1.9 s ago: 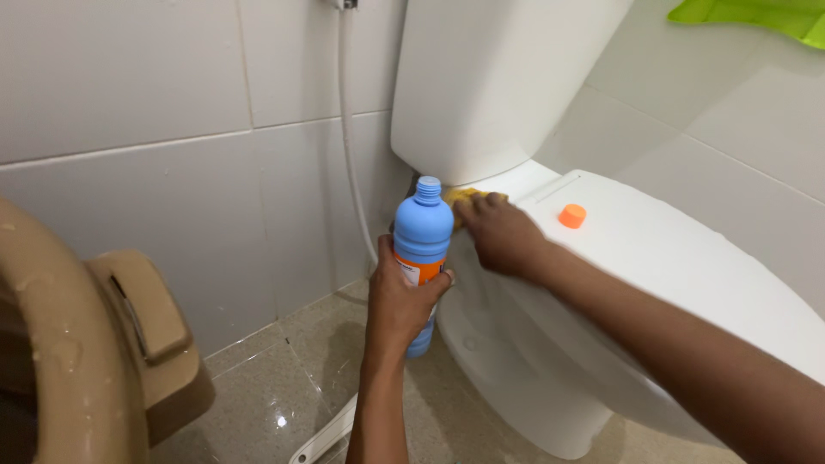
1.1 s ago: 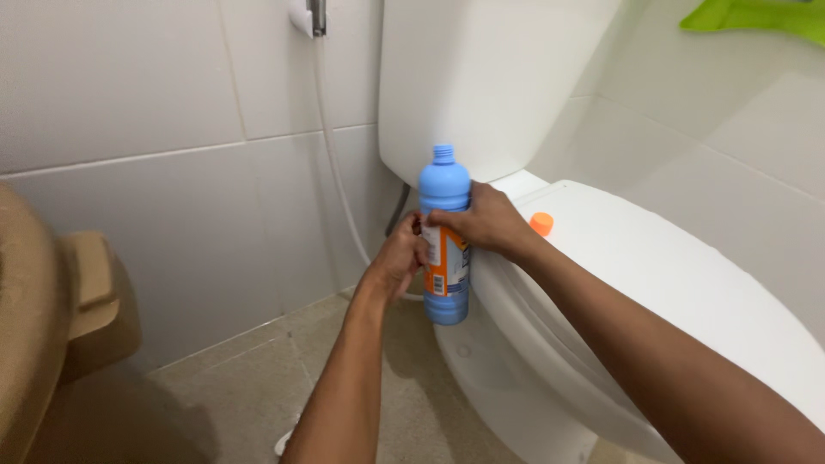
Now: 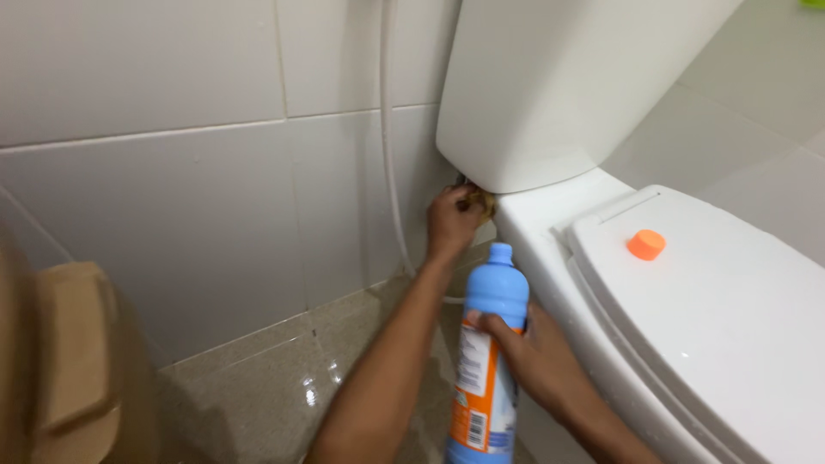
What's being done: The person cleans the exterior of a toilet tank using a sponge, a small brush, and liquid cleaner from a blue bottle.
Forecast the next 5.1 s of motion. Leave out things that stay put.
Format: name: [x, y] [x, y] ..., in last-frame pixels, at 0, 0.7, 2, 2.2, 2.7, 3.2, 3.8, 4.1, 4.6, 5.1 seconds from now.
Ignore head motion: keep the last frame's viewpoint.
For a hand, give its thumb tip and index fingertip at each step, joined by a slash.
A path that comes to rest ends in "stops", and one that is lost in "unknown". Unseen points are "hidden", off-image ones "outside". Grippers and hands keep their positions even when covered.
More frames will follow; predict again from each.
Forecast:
blue cleaner bottle: [489, 367] [430, 274] [481, 307] [492, 321] [504, 295] [591, 301] [589, 290] [589, 288] [641, 278] [738, 280]
yellow sponge: [478, 201] [418, 220] [489, 196] [481, 196] [481, 201] [481, 207] [476, 189] [473, 186] [478, 195] [483, 207]
left hand: [479, 204]/[475, 194] [418, 217]/[419, 209] [484, 205]/[480, 192] [478, 196]/[474, 180] [478, 208]/[474, 199] [484, 223]/[482, 212] [476, 189]/[477, 188] [475, 197]/[473, 194] [472, 205]/[462, 173] [483, 221]/[472, 200]
right hand: [476, 319]/[481, 323] [449, 211]/[439, 235] [496, 230]/[479, 253] [495, 242]/[484, 266] [485, 221]/[508, 241] [586, 215]/[577, 245] [591, 222]/[578, 251] [592, 222]/[577, 245] [636, 184]/[601, 227] [692, 191]/[683, 214]

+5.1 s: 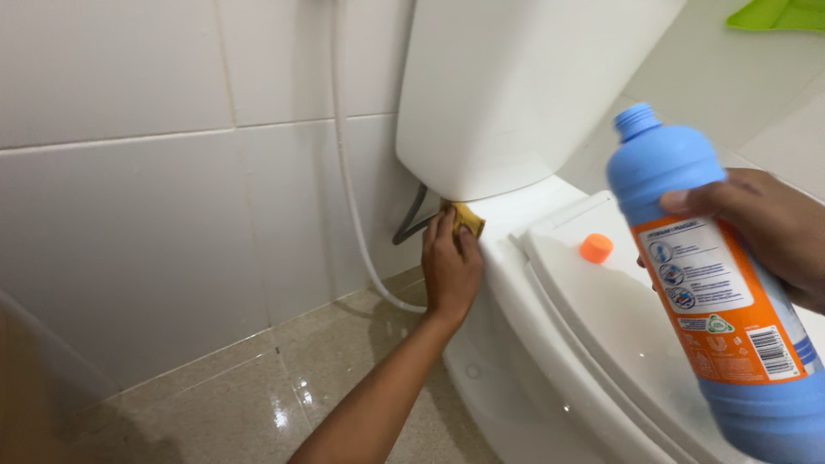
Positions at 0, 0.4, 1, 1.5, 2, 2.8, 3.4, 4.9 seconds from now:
blue cleaner bottle: [712, 290] [732, 298] [698, 256] [719, 289] [657, 297] [604, 316] [684, 376] [674, 282]
yellow sponge: [465, 219] [474, 229] [495, 253] [472, 210] [464, 205] [496, 224] [509, 239] [497, 243]
left hand: [466, 233]/[455, 211] [475, 246]/[464, 220] [494, 271]/[481, 233] [471, 219]/[463, 198] [458, 204]/[459, 189] [495, 242]/[500, 233] [497, 246]/[506, 241] [487, 250]/[490, 252]
right hand: [666, 203]/[658, 226] [647, 252]/[660, 238] [598, 220]/[619, 213] [666, 204]/[675, 231] [650, 209]/[606, 250] [607, 230]/[558, 276] [692, 257]/[640, 289] [689, 174]/[637, 213]

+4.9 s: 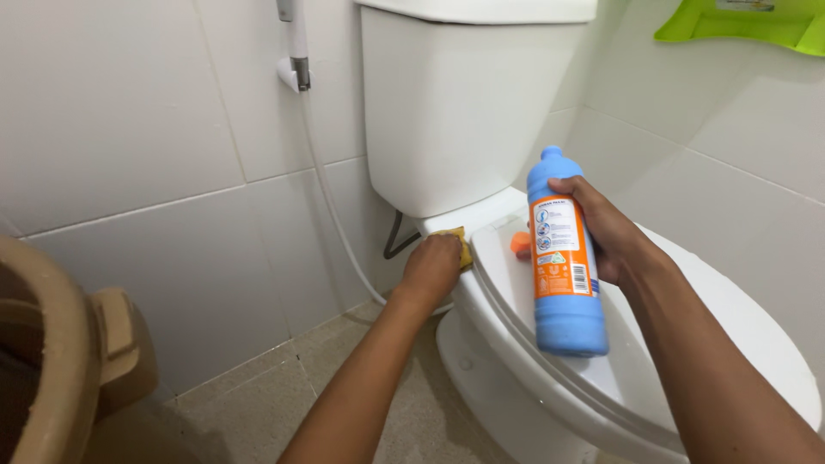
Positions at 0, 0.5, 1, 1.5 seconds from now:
blue cleaner bottle: [563, 255] [551, 254] [494, 376] [436, 422]
yellow sponge: [458, 246] [469, 253] [466, 248] [478, 256]
orange bottle cap: [521, 244] [507, 238] [459, 316] hidden
left hand: [450, 253]/[454, 254] [457, 251]/[459, 250] [454, 253]/[467, 244] [470, 268]/[478, 247]
right hand: [552, 179]/[538, 210] [544, 179]/[521, 209] [490, 337]/[473, 321] [423, 414]/[441, 381]

